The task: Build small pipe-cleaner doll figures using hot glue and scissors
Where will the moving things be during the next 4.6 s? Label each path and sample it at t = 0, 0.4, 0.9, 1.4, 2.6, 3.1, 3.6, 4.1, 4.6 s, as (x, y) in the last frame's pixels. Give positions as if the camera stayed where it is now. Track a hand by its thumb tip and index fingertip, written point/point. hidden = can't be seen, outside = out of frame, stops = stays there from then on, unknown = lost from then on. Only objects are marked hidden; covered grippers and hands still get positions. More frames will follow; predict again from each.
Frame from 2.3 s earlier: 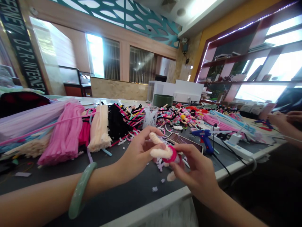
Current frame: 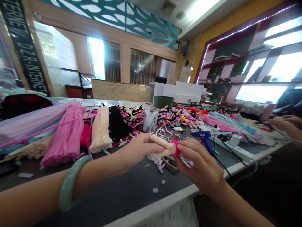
cream pipe-cleaner doll with pink dress: (176, 149) (179, 149) (171, 157) (168, 158) hidden hidden hidden (171, 162) (169, 163)
left hand: (165, 150)/(168, 150) (163, 142)/(162, 144) (173, 152)/(169, 152) (166, 150)/(163, 155) (153, 133)/(145, 132) (157, 139)/(147, 136) (161, 149)/(156, 145) (172, 156)/(174, 151) (171, 158)/(171, 157)
right hand: (179, 156)/(175, 149) (182, 155)/(178, 148) (177, 166)/(170, 160) (176, 169)/(169, 164) unknown

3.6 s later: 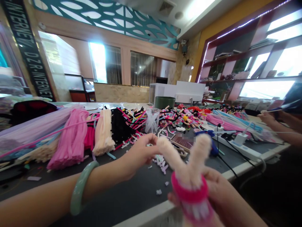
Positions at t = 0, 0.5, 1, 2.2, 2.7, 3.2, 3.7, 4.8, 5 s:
cream pipe-cleaner doll with pink dress: hidden (172, 164) (171, 165) (167, 159) (164, 155) (167, 159) stops
left hand: (162, 151)/(157, 146) (174, 158)/(176, 152) (172, 160)/(173, 158) (177, 180)/(175, 169) (172, 171)/(170, 167) (175, 178)/(174, 173) stops

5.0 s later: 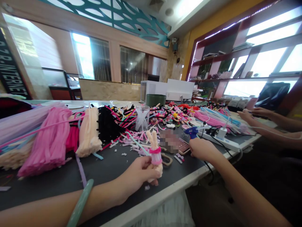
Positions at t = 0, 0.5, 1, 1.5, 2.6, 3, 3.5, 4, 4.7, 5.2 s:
right hand: (195, 152)/(192, 150) (193, 152)/(191, 150) (205, 155)/(205, 157) (213, 139)/(211, 137) (205, 135)/(208, 140) (193, 142)/(201, 145) (192, 140)/(197, 142) (192, 136)/(196, 141) (189, 137)/(194, 140) (195, 140)/(199, 142)

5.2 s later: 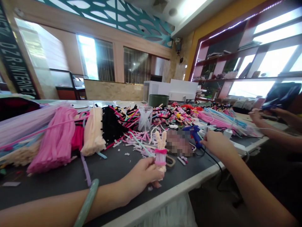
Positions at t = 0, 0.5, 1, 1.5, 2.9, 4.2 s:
cream pipe-cleaner doll with pink dress: (160, 158) (159, 156) (164, 148) (156, 147) (158, 159) (155, 151)
left hand: (165, 173)/(163, 170) (165, 173)/(163, 165) (156, 155)/(155, 152) (152, 148)/(151, 149) (158, 155)/(154, 144) (119, 109)/(121, 107)
right hand: (200, 142)/(204, 144) (157, 160)/(155, 157) (162, 151)/(165, 156) (166, 148)/(163, 143) (160, 165)/(159, 153) (157, 162)/(152, 154)

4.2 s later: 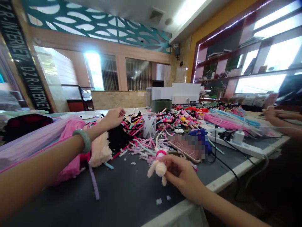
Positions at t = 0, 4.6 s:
cream pipe-cleaner doll with pink dress: (161, 160) (155, 165)
left hand: (123, 118)/(125, 116) (117, 138)/(117, 144)

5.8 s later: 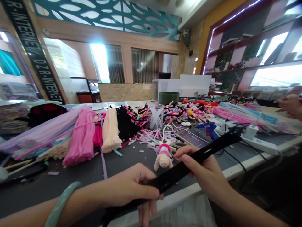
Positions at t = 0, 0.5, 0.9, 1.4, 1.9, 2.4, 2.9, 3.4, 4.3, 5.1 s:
bunch of black pipe cleaners: (172, 176) (163, 177) (168, 185) (166, 188) (163, 186) (158, 174) (162, 178) (162, 181) (162, 188) (163, 188)
left hand: (164, 194)/(162, 199) (161, 194)/(165, 201) (173, 191)/(175, 199) (173, 196)/(171, 207) (170, 172)/(174, 184) (169, 161)/(172, 167) (173, 165)/(174, 169) (174, 174)/(175, 171) (175, 183)/(179, 188) (177, 184)/(179, 186)
right hand: (181, 154)/(176, 157) (184, 150)/(182, 149) (168, 169)/(169, 169) (173, 159)/(169, 158) (167, 156)/(166, 156) (161, 141)/(158, 137) (160, 147)/(162, 151) (160, 148)/(164, 155) (157, 156)/(156, 160) (158, 155)/(158, 160)

